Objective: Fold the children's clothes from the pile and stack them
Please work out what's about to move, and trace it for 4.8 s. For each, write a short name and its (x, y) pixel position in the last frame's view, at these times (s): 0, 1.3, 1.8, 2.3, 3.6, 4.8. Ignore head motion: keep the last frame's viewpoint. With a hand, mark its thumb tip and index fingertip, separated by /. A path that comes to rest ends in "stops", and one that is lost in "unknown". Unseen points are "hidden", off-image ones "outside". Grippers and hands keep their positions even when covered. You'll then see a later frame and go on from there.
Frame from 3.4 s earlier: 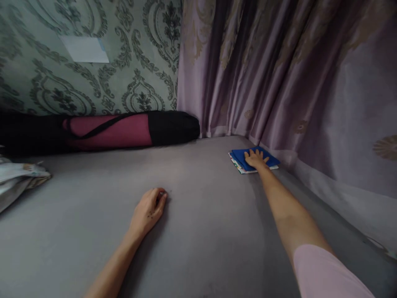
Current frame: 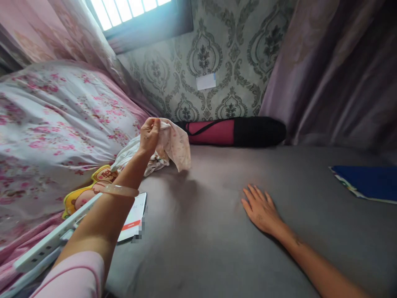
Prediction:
pale pink patterned long-sleeve child's shirt: (174, 142) (236, 193) (237, 197) (230, 196) (257, 196) (262, 198)
bunch of white printed children's clothes: (136, 157) (146, 155) (140, 154) (135, 154) stops
left hand: (159, 118)/(161, 125) (178, 168)/(170, 156) unknown
right hand: (244, 201)/(244, 190) (254, 190)/(256, 194) (252, 189)/(252, 194) (250, 188)/(254, 194) (312, 190)/(301, 191) (301, 178)/(298, 178)

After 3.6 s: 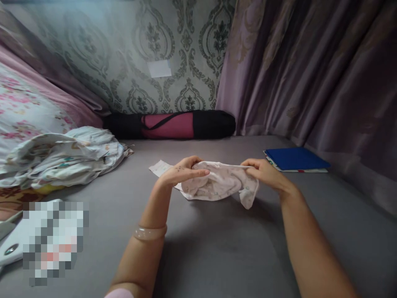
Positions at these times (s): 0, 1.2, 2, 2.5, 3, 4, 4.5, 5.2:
pale pink patterned long-sleeve child's shirt: (214, 182) (218, 182) (216, 181) (207, 154) (195, 153) (200, 144) (196, 150) (195, 134)
left hand: (207, 172)/(206, 167) (210, 177)/(210, 168) (204, 162)/(203, 164) (185, 121)/(185, 123) (175, 94)/(176, 98) (175, 102)/(174, 107) (176, 108)/(173, 112) (177, 101)/(180, 109)
right hand: (246, 171)/(239, 173) (239, 162)/(238, 162) (237, 163)/(235, 162) (236, 122)/(231, 123) (220, 100)/(221, 99) (222, 104)/(225, 104) (221, 105)/(223, 112) (224, 106)/(221, 113)

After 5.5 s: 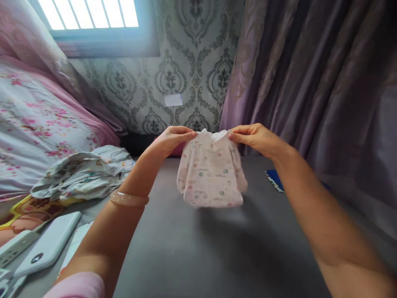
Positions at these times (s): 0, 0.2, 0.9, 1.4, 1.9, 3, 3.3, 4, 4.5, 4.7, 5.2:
pale pink patterned long-sleeve child's shirt: (212, 170) (211, 171) (210, 175) (211, 233) (208, 238) (204, 218) (203, 218) (207, 215) stops
left hand: (198, 135)/(197, 137) (197, 133)/(195, 136) (179, 145)/(183, 137) (181, 171)/(181, 173) (191, 188)/(191, 191) (197, 180)/(198, 179) (192, 178)/(194, 176) (214, 182)/(218, 182) (219, 184)/(223, 181) (225, 185)/(224, 180) (228, 189)/(225, 181)
right hand: (228, 137)/(226, 139) (229, 133)/(227, 137) (239, 149)/(240, 139) (232, 176)/(230, 175) (216, 190)/(217, 190) (206, 184)/(207, 181) (205, 186)/(207, 178) (244, 209)/(254, 213) (262, 199)/(254, 195) (272, 198)/(262, 194) (271, 199)/(270, 197)

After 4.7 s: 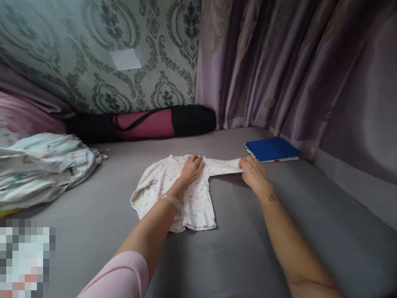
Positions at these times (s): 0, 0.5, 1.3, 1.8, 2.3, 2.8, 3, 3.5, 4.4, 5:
pale pink patterned long-sleeve child's shirt: (189, 195) (188, 195) (187, 194) (187, 195) (188, 195) (186, 194) (186, 194) (186, 194) (186, 194) (180, 190)
left hand: (204, 164)/(203, 158) (206, 167)/(203, 159) (207, 168)/(206, 158) (211, 170)/(207, 158) (211, 170)/(207, 158) (211, 170)/(206, 158) (206, 169)/(206, 158) (211, 169)/(205, 157) (127, 184)/(128, 187) (140, 199)/(135, 204)
right hand: (249, 171)/(240, 168) (249, 171)/(248, 168) (241, 164)/(244, 169) (250, 165)/(251, 165) (259, 168)/(257, 165) (232, 160)/(229, 159) (204, 167)/(207, 160) (231, 169)/(238, 163) (234, 162)/(239, 155) (158, 169)/(154, 165)

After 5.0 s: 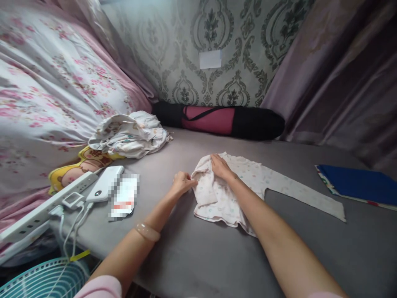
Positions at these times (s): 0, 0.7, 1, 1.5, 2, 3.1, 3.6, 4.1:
left hand: (196, 182)/(192, 185) (168, 170)/(173, 169) (169, 156)/(168, 158) (166, 151)/(163, 151) (165, 159)/(162, 156) (193, 162)/(191, 156) (173, 161)/(171, 155) (190, 184)/(188, 180)

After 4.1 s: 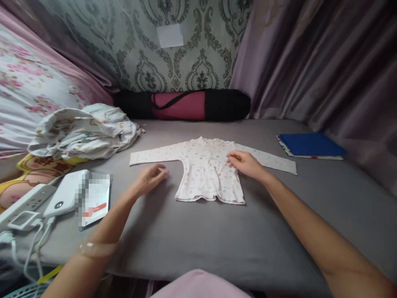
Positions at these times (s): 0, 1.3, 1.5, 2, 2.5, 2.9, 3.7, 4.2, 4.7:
left hand: (167, 172)/(166, 169) (174, 199)/(180, 202) (183, 186)/(175, 194) (185, 163)/(182, 167) (181, 159)/(179, 161) (179, 159)/(176, 161) (193, 170)/(195, 168) (231, 175)/(235, 170) (238, 170)/(237, 163)
right hand: (229, 158)/(224, 157) (259, 201)/(251, 205) (254, 195)/(248, 201) (195, 166)/(190, 159) (188, 168)/(192, 157) (182, 179)/(186, 165) (215, 178)/(208, 183) (241, 162)/(239, 163) (244, 160)/(240, 161)

